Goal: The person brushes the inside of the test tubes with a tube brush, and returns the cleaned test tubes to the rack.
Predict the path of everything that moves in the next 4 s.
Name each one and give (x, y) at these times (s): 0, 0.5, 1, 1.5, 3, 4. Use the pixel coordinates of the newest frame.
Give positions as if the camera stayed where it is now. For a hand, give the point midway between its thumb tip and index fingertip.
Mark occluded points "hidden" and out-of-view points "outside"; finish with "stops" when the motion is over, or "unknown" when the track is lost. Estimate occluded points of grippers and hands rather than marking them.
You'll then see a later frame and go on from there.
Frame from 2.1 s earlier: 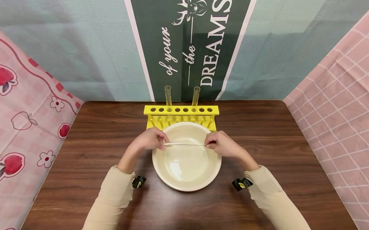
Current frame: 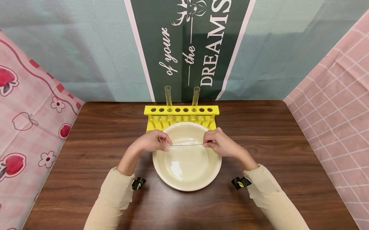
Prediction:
wire-handled bristle tube brush: (182, 145) (182, 146) (182, 146) (183, 146) (185, 145) (189, 144)
right hand: (209, 147) (209, 148) (210, 147) (210, 146) (213, 140) (219, 140)

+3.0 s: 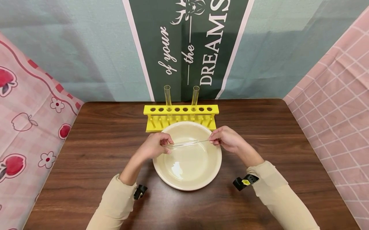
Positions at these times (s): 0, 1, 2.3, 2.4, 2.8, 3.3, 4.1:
clear glass test tube: (176, 145) (175, 146) (166, 148) (165, 148) (160, 149) (156, 150) (154, 151)
wire-handled bristle tube brush: (184, 144) (189, 143) (196, 143) (198, 142) (205, 142) (208, 143) (212, 143)
left hand: (174, 150) (173, 151) (163, 151) (161, 152) (156, 153) (153, 153) (151, 155)
right hand: (213, 140) (219, 139) (232, 139) (234, 139) (241, 139) (245, 140) (251, 141)

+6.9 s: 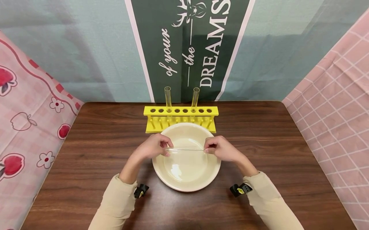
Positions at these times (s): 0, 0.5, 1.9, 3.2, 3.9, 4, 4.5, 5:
clear glass test tube: (175, 150) (176, 151) (175, 150) (167, 151) (160, 152) (158, 152) (149, 151) (142, 135)
wire-handled bristle tube brush: (182, 149) (183, 150) (186, 148) (194, 147) (201, 146) (203, 146) (210, 145) (214, 150)
left hand: (173, 153) (175, 154) (173, 154) (166, 154) (156, 156) (154, 156) (144, 154) (139, 140)
right hand: (208, 153) (211, 150) (215, 146) (229, 143) (239, 144) (240, 145) (249, 145) (251, 148)

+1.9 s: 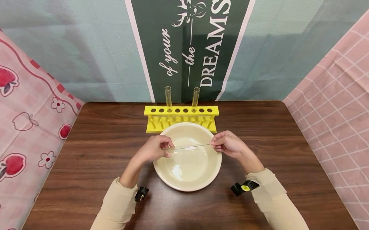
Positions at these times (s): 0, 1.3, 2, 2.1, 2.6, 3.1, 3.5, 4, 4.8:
clear glass test tube: (175, 149) (166, 151) (160, 152) (158, 152) (149, 151) (141, 135) (137, 121) (137, 107) (145, 86)
wire-handled bristle tube brush: (186, 148) (195, 146) (202, 146) (203, 146) (210, 145) (214, 149) stops
left hand: (174, 154) (167, 154) (156, 156) (155, 156) (145, 154) (139, 140) (140, 124) (141, 109) (149, 91)
right hand: (216, 146) (229, 143) (239, 144) (240, 144) (249, 145) (252, 148) (249, 148) stops

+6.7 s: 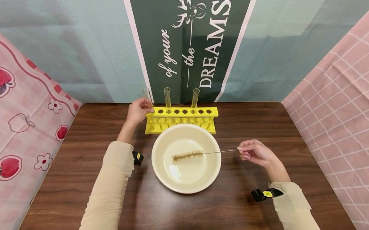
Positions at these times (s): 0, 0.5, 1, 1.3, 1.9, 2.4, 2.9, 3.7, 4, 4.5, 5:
clear glass test tube: (168, 105) (168, 105) (168, 105) (168, 105) (168, 105) (168, 105) (169, 105) (169, 105) (169, 104) (169, 95) (166, 93)
left hand: (154, 108) (150, 110) (160, 114) (166, 110) (170, 108) (171, 108) (172, 109) (172, 109) (171, 107) (172, 100) (169, 98)
right hand: (246, 152) (245, 152) (243, 152) (243, 151) (242, 149) (240, 149) stops

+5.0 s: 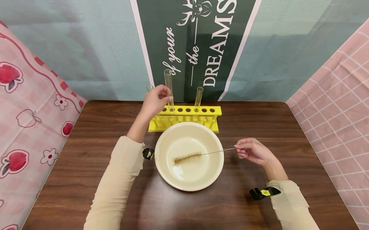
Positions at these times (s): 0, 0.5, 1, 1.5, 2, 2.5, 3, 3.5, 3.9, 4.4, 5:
clear glass test tube: (170, 91) (162, 95) (154, 110) (155, 129) (151, 138) (154, 142) (155, 143) (158, 143) stops
wire-handled bristle tube brush: (209, 153) (209, 153) (209, 153) (210, 153) (210, 150) (216, 145) (217, 141) stops
left hand: (173, 97) (165, 101) (152, 116) (150, 134) (147, 143) (148, 146) (148, 146) (150, 147) stops
right hand: (242, 149) (241, 149) (242, 149) (242, 149) (243, 151) (252, 147) (255, 143) (256, 142) (255, 143) stops

